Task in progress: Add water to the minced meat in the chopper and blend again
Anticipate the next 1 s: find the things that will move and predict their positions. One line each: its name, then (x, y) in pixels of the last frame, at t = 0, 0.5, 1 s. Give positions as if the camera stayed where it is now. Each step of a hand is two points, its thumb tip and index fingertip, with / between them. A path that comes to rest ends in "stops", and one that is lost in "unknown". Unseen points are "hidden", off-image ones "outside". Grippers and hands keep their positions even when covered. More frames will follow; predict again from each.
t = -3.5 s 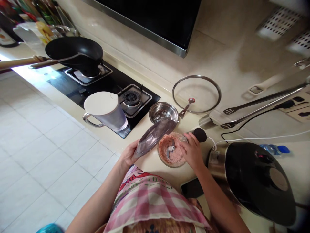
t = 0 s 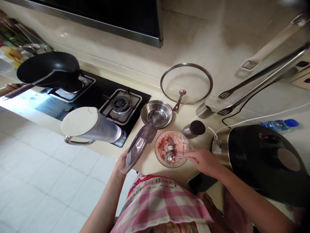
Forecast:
metal spoon: (174, 157) (182, 151) hidden
right hand: (192, 157)/(182, 157) (196, 148)/(188, 151) unknown

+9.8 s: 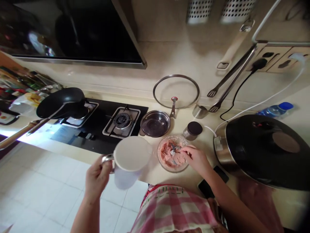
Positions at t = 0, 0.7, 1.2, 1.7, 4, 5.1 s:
translucent purple chopper lid: (155, 124) (155, 124) (155, 124) (155, 124) (155, 124) (143, 132)
metal spoon: (178, 150) (174, 147) (175, 148) (174, 148) (190, 155) (172, 124)
water pitcher with white lid: (131, 160) (153, 164) (151, 164) (151, 163) (102, 142) (102, 142)
left hand: (111, 159)/(109, 167) (148, 158)/(139, 163) (149, 159)/(142, 160) (149, 158)/(143, 159) (106, 165)/(107, 168) (131, 148)/(129, 151)
right hand: (183, 151)/(180, 153) (174, 155)/(170, 158) (173, 161)/(171, 163) (174, 162)/(172, 165) (200, 173)/(194, 164) (181, 129)/(179, 133)

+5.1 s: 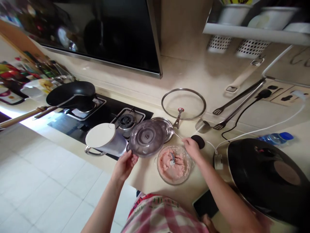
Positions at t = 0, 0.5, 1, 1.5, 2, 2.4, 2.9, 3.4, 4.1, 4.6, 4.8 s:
translucent purple chopper lid: (147, 137) (163, 163) (175, 164) (174, 164) stops
metal spoon: (175, 133) (166, 133) stops
pink cloth: (261, 231) (261, 231) (261, 231) (261, 231) (261, 231) (261, 231) (228, 208) (186, 170) (204, 155) (237, 219) outside
left hand: (133, 151)/(130, 154) (146, 173)/(145, 177) (163, 167)/(158, 173) (160, 161)/(157, 159) (160, 159)/(157, 154) (153, 160)/(148, 155) (158, 169)/(153, 155) (166, 174)/(159, 153) (178, 169)/(181, 153) (196, 152)/(200, 134) (201, 147)/(200, 132)
right hand: (184, 141)/(181, 144) (177, 135)/(176, 136) (195, 160)/(194, 160) (192, 161)/(192, 160) (193, 146)/(199, 135) (235, 204)/(234, 199) (230, 198)/(227, 192) (176, 169)/(174, 158) (203, 153)/(201, 144) (243, 219)/(235, 202) (247, 229)/(243, 217)

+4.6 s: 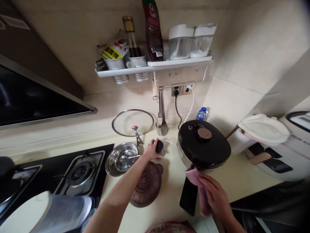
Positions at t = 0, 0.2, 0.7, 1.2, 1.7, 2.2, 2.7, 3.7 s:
chopper motor unit with black top: (159, 148) (160, 145) (138, 163) (139, 176) (129, 184) (132, 182) (131, 183) (132, 180)
pink cloth: (200, 188) (225, 188) (215, 182) stops
left hand: (161, 156)/(157, 139) (162, 149)/(157, 137) (143, 164)/(134, 147) (146, 182)/(137, 160) (123, 189)/(121, 178) (126, 191)/(128, 183) (126, 191)/(128, 183) (144, 191)/(127, 166)
right hand: (204, 184)/(196, 176) (217, 189)/(213, 181) (173, 173)/(170, 167) (143, 176)/(137, 163) (141, 185)/(123, 175) (146, 175)/(125, 176) (148, 169)/(125, 182) (141, 182)/(135, 176)

